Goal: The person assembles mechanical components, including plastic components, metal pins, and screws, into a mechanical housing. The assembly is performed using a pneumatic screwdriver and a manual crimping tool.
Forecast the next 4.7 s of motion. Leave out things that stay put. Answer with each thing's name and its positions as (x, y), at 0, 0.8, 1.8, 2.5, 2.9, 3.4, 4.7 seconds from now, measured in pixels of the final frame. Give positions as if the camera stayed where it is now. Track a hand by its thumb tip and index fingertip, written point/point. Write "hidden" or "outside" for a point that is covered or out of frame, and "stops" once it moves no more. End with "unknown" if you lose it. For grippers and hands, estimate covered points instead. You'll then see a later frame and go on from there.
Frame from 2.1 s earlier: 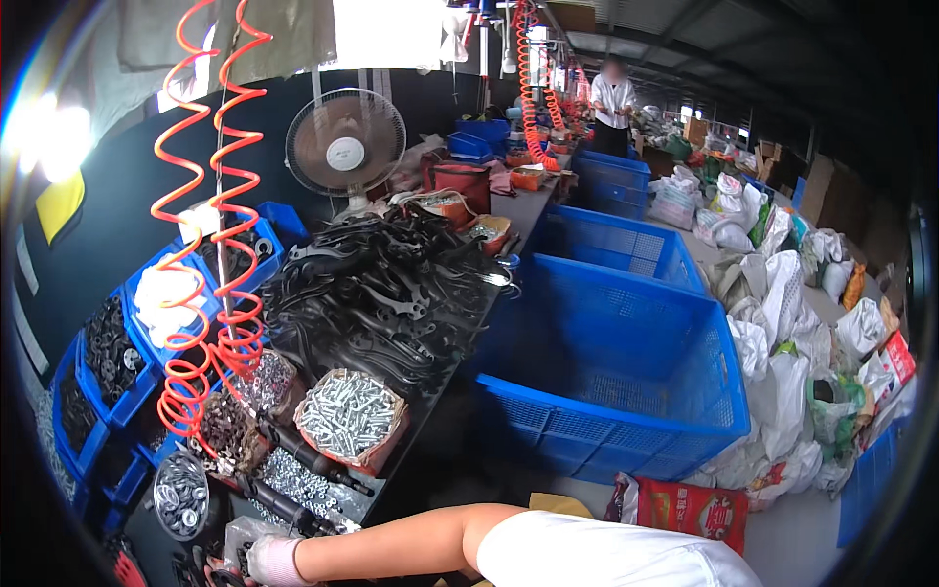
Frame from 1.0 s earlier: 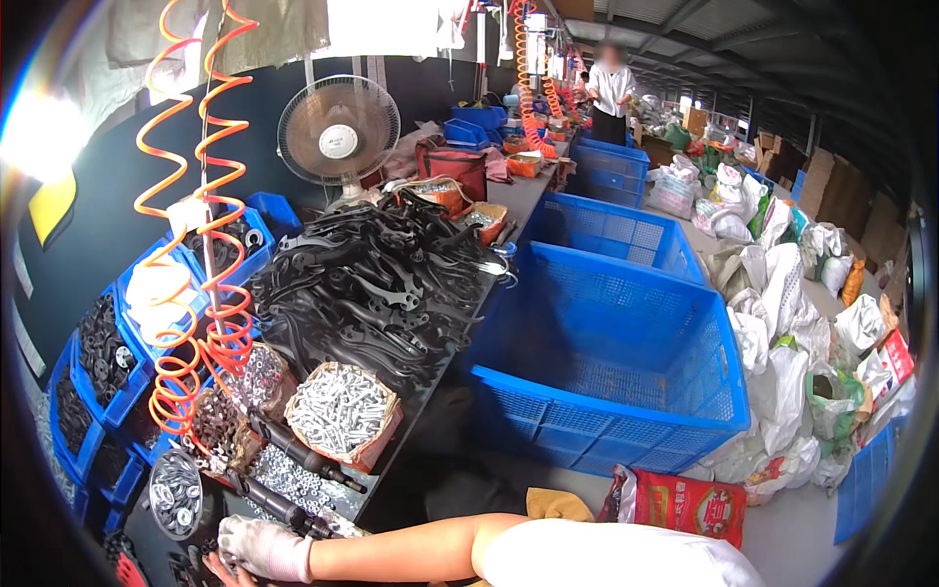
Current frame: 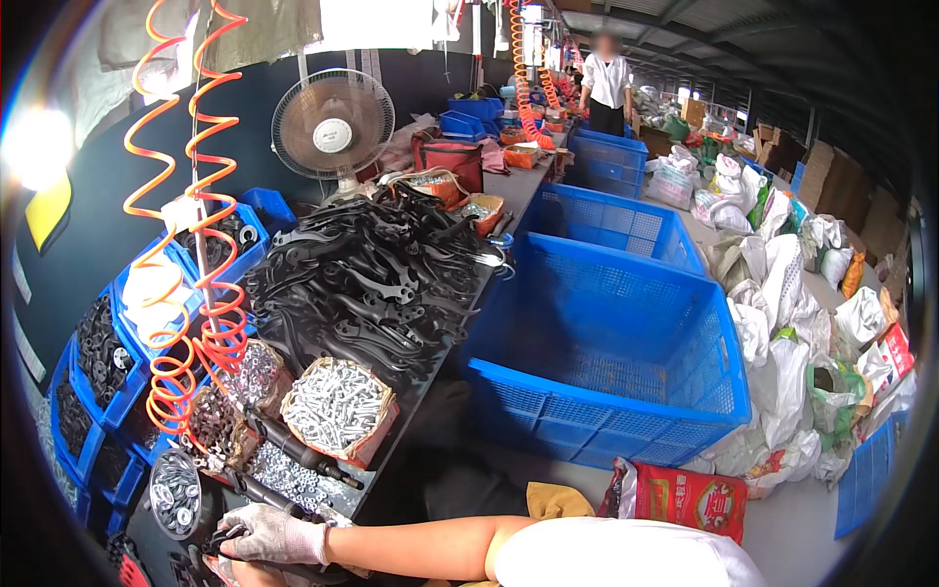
red and black sprayer handle assembly: (226, 540) (238, 531) (239, 553) (270, 563) (341, 517) (346, 505) (369, 508)
left hand: (254, 547)/(240, 545) (229, 536)/(227, 534) outside (266, 568)/(265, 561) (358, 526)/(331, 510) (368, 513)/(345, 499) (387, 514)/(371, 503)
right hand: (228, 550)/(224, 534) (236, 536)/(230, 534) (243, 554)/(241, 550) (288, 554)/(292, 548) (352, 519)/(350, 507) (367, 362)/(374, 349) (384, 383)/(384, 375)

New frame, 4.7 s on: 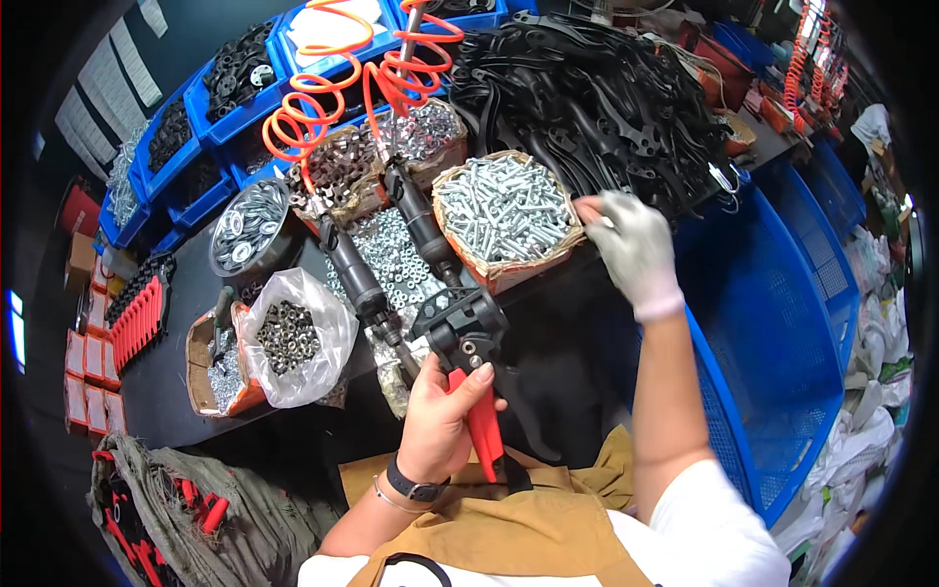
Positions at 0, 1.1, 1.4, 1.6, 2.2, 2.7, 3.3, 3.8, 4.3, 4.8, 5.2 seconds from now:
red and black sprayer handle assembly: (469, 349) (407, 420) (411, 415) (421, 417) (427, 374) (434, 292) (453, 265) (455, 260) (480, 253) (540, 269) (456, 292)
left hand: (486, 370)/(475, 345) (368, 411)/(430, 388) (380, 408)/(435, 380) (389, 407)/(445, 386) (406, 405)/(430, 340) (403, 269)/(462, 276) (435, 239)/(467, 254) (437, 240)/(467, 256) (463, 233)/(500, 255) (527, 254)/(558, 268) (411, 269)/(471, 258)
right hand: (584, 222)/(588, 212) (463, 426)/(451, 400) (476, 409)/(474, 360) (469, 405)/(450, 378) (462, 423)/(472, 330) (594, 252)/(607, 218) (576, 236)/(575, 197) (572, 212)/(579, 168) (582, 174)/(586, 138) (577, 166)/(579, 132) (565, 184)/(576, 145)

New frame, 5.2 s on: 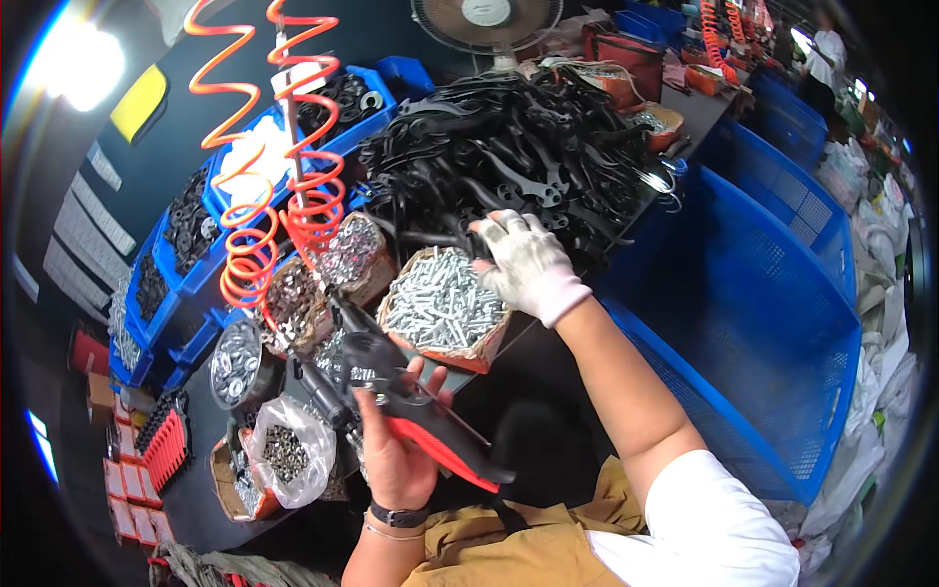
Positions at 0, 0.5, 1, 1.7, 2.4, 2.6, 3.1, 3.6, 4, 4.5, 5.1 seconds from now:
red and black sprayer handle assembly: (396, 399) (305, 463) (362, 454) (405, 463) (387, 459) (366, 474) (367, 465) (366, 467) (366, 469) (369, 471) (354, 472)
black pneumatic screwdriver with short bit: (352, 316) (356, 312) (326, 413) (336, 543) (373, 459) (372, 377) (372, 319) (358, 277) (368, 316) (359, 308) (345, 363)
black pneumatic screwdriver with long socket: (323, 393) (323, 393) (323, 393) (323, 393) (323, 393) (323, 393) (323, 393) (323, 393) (323, 393) (323, 393) (317, 364)
orange cardboard box of bolts: (443, 305) (420, 324) stops
left hand: (353, 390)/(404, 367) (290, 465)/(309, 440) (382, 470)/(372, 453) (424, 479)/(416, 457) (399, 470)/(395, 452) (368, 479)/(369, 451) (371, 477)/(375, 448) (368, 474)/(370, 446) (368, 477)/(374, 446) (366, 478)/(371, 447) (353, 482)/(363, 458)
right hand: (483, 266)/(484, 224) (381, 335)/(371, 298) (375, 443)/(315, 323) (357, 531)/(336, 474) (359, 469)/(351, 369) (355, 398)/(340, 350) (359, 352)/(351, 322) (360, 309)/(375, 267) (398, 402)/(400, 386) (390, 347)/(387, 343) (332, 386)/(334, 336)

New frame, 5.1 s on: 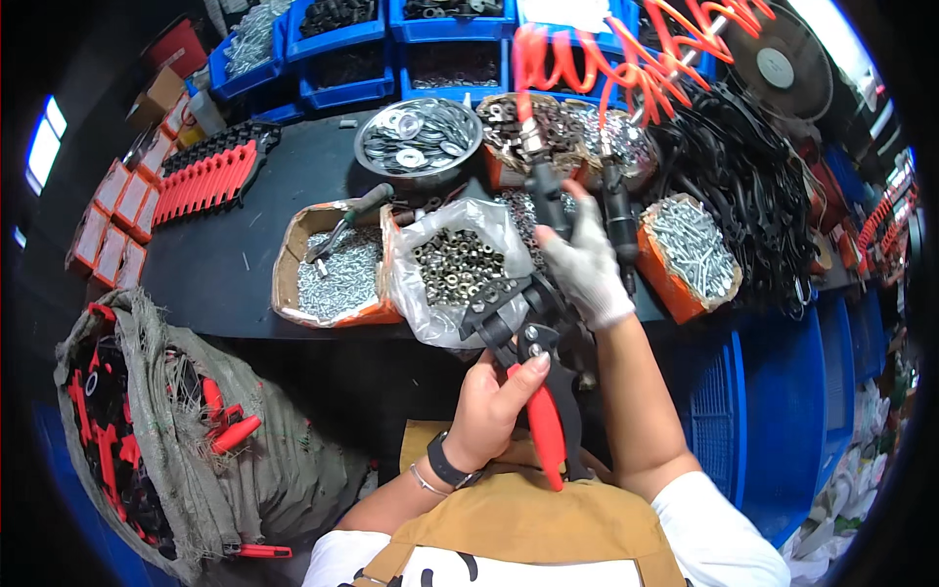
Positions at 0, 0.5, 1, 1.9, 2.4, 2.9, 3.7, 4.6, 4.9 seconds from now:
red and black sprayer handle assembly: (528, 343) (551, 361) (557, 364) (517, 348) (510, 372) (397, 288) (463, 327) (581, 347) (590, 355)
black pneumatic screwdriver with short bit: (619, 217) (619, 217) (619, 217) (619, 217) (619, 217) (612, 215) (598, 194) (806, 411) (781, 429)
black pneumatic screwdriver with long socket: (550, 205) (769, 436) (766, 437) (535, 242) stops
left hand: (533, 356)/(541, 333) (569, 388)/(549, 349) (577, 390)/(565, 358) (492, 371)/(518, 324) (485, 401)/(519, 397) (396, 350)/(459, 330) (448, 346)/(484, 342) (600, 390)/(586, 344) (609, 404)/(593, 371)
right hand: (540, 237)/(565, 192) (737, 491)/(836, 337) (749, 474)/(833, 311) (540, 330)/(540, 328) (514, 402)/(519, 375) (575, 267)/(583, 224) (558, 229)/(608, 180) (733, 445)/(824, 354) (750, 426)/(810, 344)

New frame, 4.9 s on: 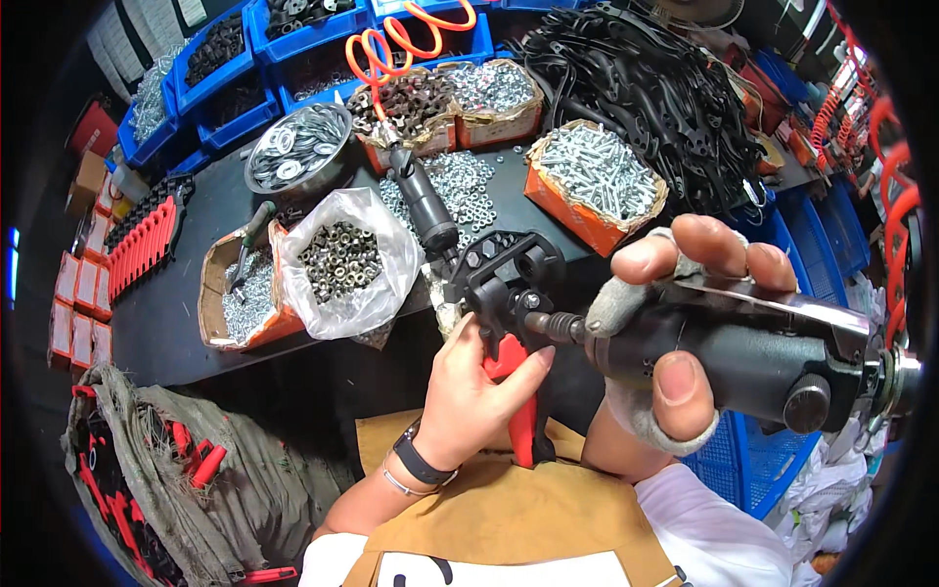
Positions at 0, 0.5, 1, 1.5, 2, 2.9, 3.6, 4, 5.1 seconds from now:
red and black sprayer handle assembly: (511, 305) (510, 294) (345, 303) (346, 297) (359, 314) (442, 307) (397, 317) (274, 322) (188, 212)
black pneumatic screwdriver with short bit: (726, 360) (715, 325) (548, 175) (556, 145) (504, 95) (510, 163) stops
black pneumatic screwdriver with long socket: (421, 198) (421, 198) (421, 198) (421, 198) (421, 198) (669, 362) (437, 121) (389, 163) (425, 195)
left hand: (546, 357)/(520, 323) (540, 345)/(515, 310) (359, 325)/(354, 280) (354, 313)/(359, 267) (366, 337)/(385, 286) (481, 344)/(447, 317) (414, 349)/(428, 313) (263, 360)/(316, 342) (201, 188)/(189, 186)
right hand: (694, 358)/(766, 225) (666, 384)/(737, 196) (501, 196)/(521, 141) (518, 174)/(533, 130) (492, 130)/(512, 91) (661, 459)/(748, 188) (413, 149)/(422, 119) (389, 188)/(402, 131) (454, 350)/(466, 341)

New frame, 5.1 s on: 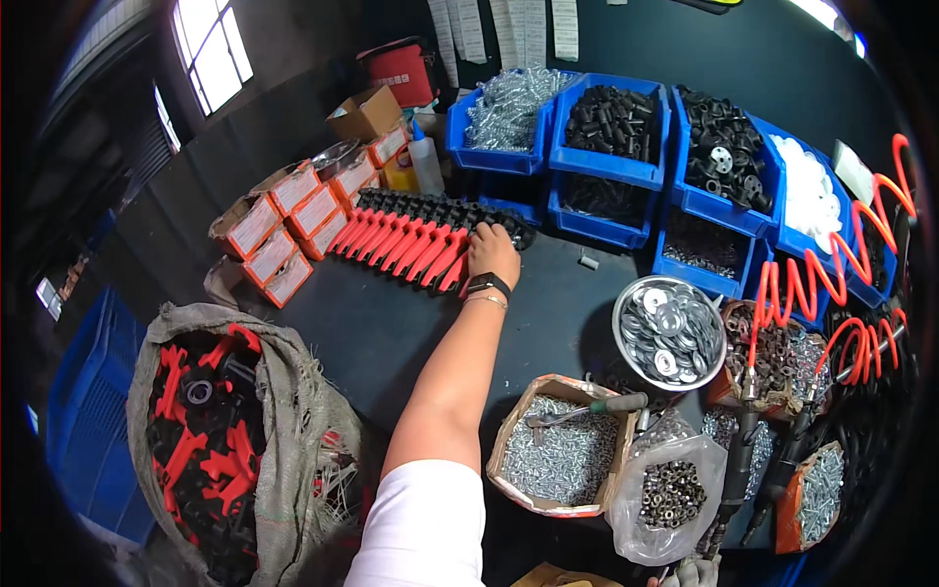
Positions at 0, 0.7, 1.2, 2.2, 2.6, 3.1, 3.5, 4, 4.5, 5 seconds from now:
red and black sprayer handle assembly: (472, 252) (494, 275) (494, 275) (494, 275) (494, 275) (494, 275) (494, 275) (494, 275) (494, 275) hidden
black housing with red handle: hidden hidden (157, 396) hidden hidden hidden (671, 549) (574, 465) stops
black plastic lever: hidden hidden hidden hidden hidden hidden (773, 506) (549, 534) (597, 530) (631, 544)
left hand: (505, 247)/(495, 235) (457, 361)/(448, 349) (162, 395)/(152, 377) (547, 522)/(558, 479) (546, 444)/(538, 401) (588, 452)/(555, 416) (778, 513)/(792, 429) (546, 504)/(541, 449) (600, 501)/(607, 455) (613, 502)/(621, 456)

